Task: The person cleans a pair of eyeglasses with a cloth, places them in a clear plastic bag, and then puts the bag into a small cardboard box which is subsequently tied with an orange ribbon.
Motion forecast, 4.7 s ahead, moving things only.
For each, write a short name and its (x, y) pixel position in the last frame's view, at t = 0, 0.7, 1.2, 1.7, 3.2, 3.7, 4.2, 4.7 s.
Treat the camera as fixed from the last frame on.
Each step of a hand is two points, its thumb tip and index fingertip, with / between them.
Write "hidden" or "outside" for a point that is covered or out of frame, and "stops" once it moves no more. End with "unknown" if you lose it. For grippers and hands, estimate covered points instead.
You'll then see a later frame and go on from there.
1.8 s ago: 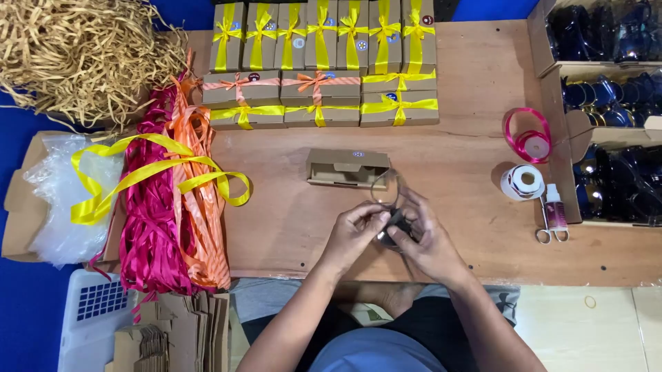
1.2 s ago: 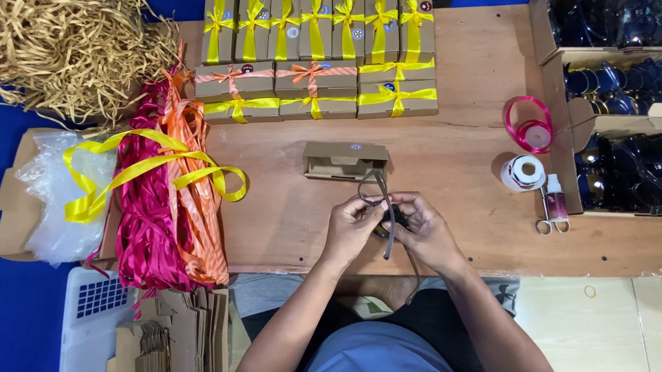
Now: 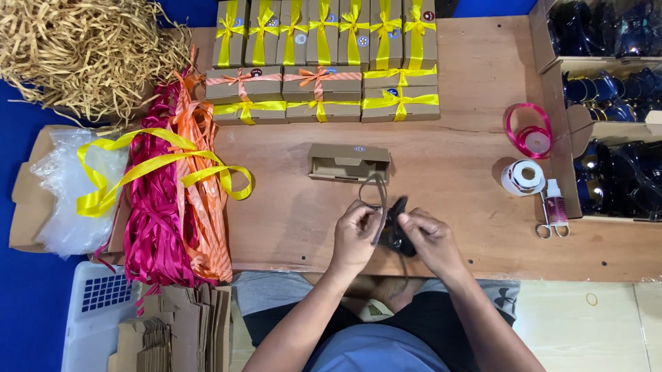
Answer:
thin-framed eyeglasses: (379, 210) (386, 223) (390, 224) (392, 221) (391, 214) (379, 222) (346, 210) (349, 212)
black cleaning cloth: (397, 229) (390, 202) (392, 201) (402, 198) (394, 202) (448, 165) (424, 214) (425, 238)
left hand: (382, 212)/(381, 221) (391, 222)/(386, 232) (390, 226)/(386, 233) (393, 226)/(390, 230) (395, 220)/(377, 192) (383, 235)/(369, 206) (364, 226)/(347, 196) (366, 227)/(351, 201)
right hand: (400, 219)/(395, 229) (406, 210)/(406, 178) (384, 213)/(394, 174) (398, 196)/(417, 159) (391, 200)/(406, 185) (446, 159)/(463, 153) (440, 214)/(435, 216) (433, 217)/(438, 212)

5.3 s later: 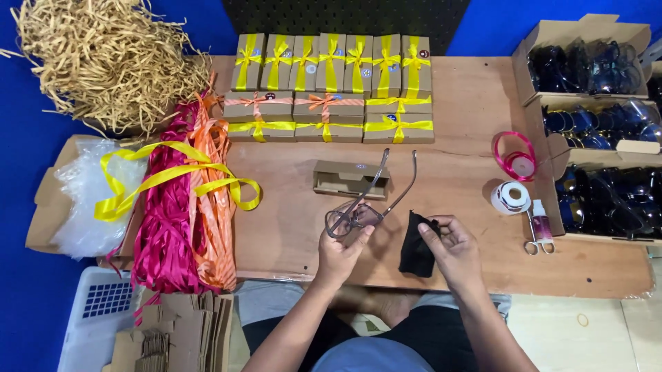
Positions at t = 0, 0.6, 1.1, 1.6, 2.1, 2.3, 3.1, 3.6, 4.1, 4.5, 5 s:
thin-framed eyeglasses: (354, 217) (361, 223) (380, 211) (386, 218) (390, 220) (394, 221) (401, 219) (399, 222) (392, 234) stops
black cleaning cloth: (419, 245) (387, 212) (395, 228) (417, 215) (393, 209) (401, 216) (417, 220) (410, 221) (406, 232) (405, 240) (395, 245)
left hand: (375, 228)/(358, 206) (377, 236)/(365, 213) (383, 230)/(368, 219) (385, 233)/(372, 218) (385, 238)/(377, 217) (385, 236)/(379, 217) (397, 242)/(387, 226) (384, 240)/(379, 223) (374, 243)/(368, 226) (374, 245)/(365, 226) (379, 244)/(383, 223)
right hand: (422, 226)/(426, 219) (376, 251)/(382, 214) (400, 231)/(403, 217) (448, 208)/(445, 210) (407, 226)/(421, 213) (400, 225)/(432, 199) (425, 212)/(455, 188) (431, 215)/(441, 188) (421, 234)/(426, 202) (413, 237)/(417, 206) (402, 241)/(411, 211)

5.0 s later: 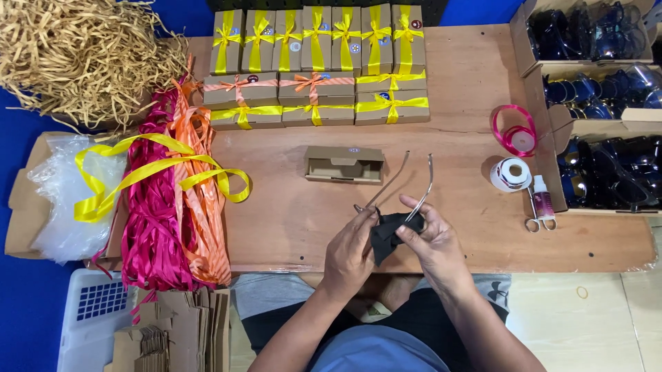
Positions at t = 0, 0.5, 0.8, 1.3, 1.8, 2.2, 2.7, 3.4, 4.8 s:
thin-framed eyeglasses: (388, 220) (381, 232) (381, 226) (385, 250) (373, 255) (374, 255) (371, 253) (370, 250) (378, 228)
black cleaning cloth: (392, 234) (445, 185) (428, 204) (392, 221) (464, 199) (388, 227) (385, 225) (383, 238) (391, 218)
left hand: (374, 234)/(378, 213) (382, 245)/(373, 222) (389, 239)/(370, 209) (393, 252)/(390, 223) (366, 242)/(378, 230) (366, 231)/(386, 223) (370, 227)/(385, 227) (367, 226)/(378, 227) (388, 232)/(373, 208)
right hand: (398, 229)/(407, 197) (468, 165)/(468, 159) (444, 212)/(443, 197) (399, 226)/(383, 220) (463, 202)/(458, 192) (389, 233)/(390, 220) (385, 220)/(387, 215) (372, 232)/(378, 196) (390, 199)/(397, 210)

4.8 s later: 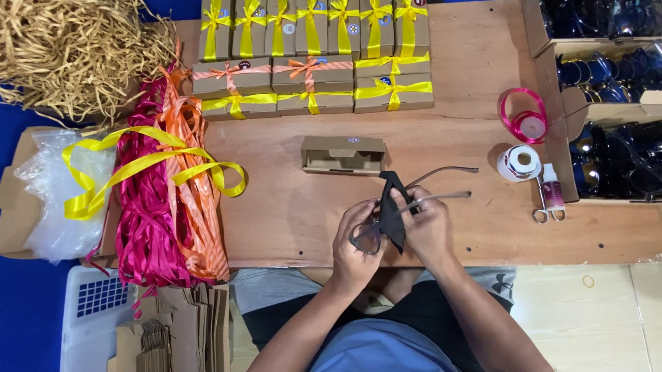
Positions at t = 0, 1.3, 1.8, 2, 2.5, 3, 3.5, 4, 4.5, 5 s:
thin-framed eyeglasses: (379, 222) (360, 213) (366, 212) (365, 214) (372, 214) (355, 213) (388, 232) (380, 220) (373, 224) (341, 202)
black cleaning cloth: (393, 211) (396, 198) (387, 203) (387, 200) (388, 200) (464, 169) (384, 196) (393, 198) (388, 210) (468, 181)
left hand: (389, 227)/(373, 203) (362, 214)/(361, 207) (366, 216)/(363, 205) (365, 215)/(364, 203) (386, 224)/(367, 202) (376, 231)/(361, 206) (384, 242)/(404, 230) (395, 231)/(366, 196) (379, 225)/(371, 210) (348, 208)/(346, 198)
right hand: (391, 192)/(399, 203) (408, 199)/(399, 194) (384, 206)/(384, 202) (383, 205)/(395, 194) (387, 200)/(393, 193) (478, 167)/(481, 164) (378, 200)/(379, 189) (387, 193)/(386, 189) (375, 204)/(375, 197) (457, 171)/(456, 170)

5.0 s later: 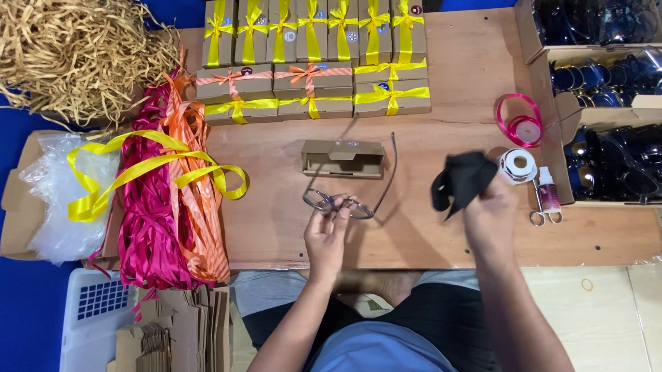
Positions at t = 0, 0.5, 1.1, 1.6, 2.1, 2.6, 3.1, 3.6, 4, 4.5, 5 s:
thin-framed eyeglasses: (339, 204) (351, 202) (368, 198) (375, 204) (376, 204) (370, 203) (372, 206) (378, 206) (374, 210) (380, 209) (379, 222)
black cleaning cloth: (462, 182) (370, 212) (389, 213) (391, 217) (397, 215) (390, 223) (395, 224) (401, 204) (384, 212) (387, 222) (386, 230)
left hand: (346, 209)/(345, 200) (356, 210)/(352, 201) (351, 206)/(357, 203) (379, 213)/(372, 210) (385, 213)/(384, 203) (379, 208)/(377, 202) (382, 214)/(380, 208) (384, 219)/(385, 217) (390, 230)/(386, 240) (388, 233)/(380, 241) (385, 250)/(381, 264)
right hand: (452, 172)/(451, 171) (369, 233)/(364, 199) (393, 212)/(389, 209) (390, 221)/(389, 209) (391, 210)/(391, 170) (381, 217)/(383, 181) (393, 213)/(395, 183) (413, 194)/(410, 172) (389, 200)/(401, 157) (385, 221)/(401, 160) (391, 217)/(403, 170)

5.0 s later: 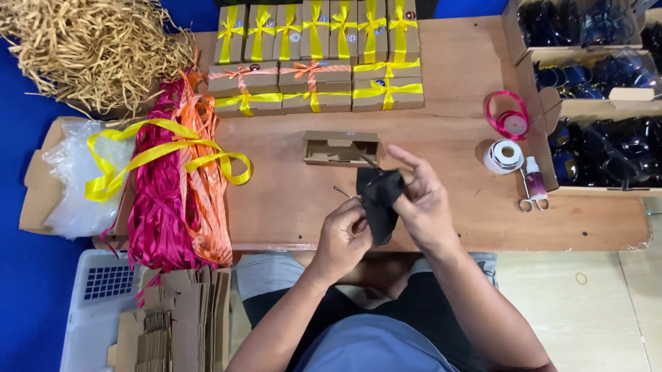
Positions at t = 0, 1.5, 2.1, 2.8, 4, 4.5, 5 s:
thin-framed eyeglasses: (372, 194) (355, 255) (382, 270) (337, 181) stops
black cleaning cloth: (379, 202) (412, 188) (378, 198) (411, 166) (351, 197) (358, 198) (357, 198)
left hand: (378, 222)/(374, 233) (365, 270)/(369, 258) (388, 278)/(390, 274) (337, 186)/(340, 179) (335, 178)/(341, 180) (340, 184)/(342, 188) (341, 184)/(342, 188)
right hand: (383, 189)/(394, 147) (431, 175)/(427, 158) (386, 195)/(381, 168) (428, 157)/(428, 144) (353, 198)/(358, 170) (356, 202)/(359, 168) (360, 192)/(360, 169)

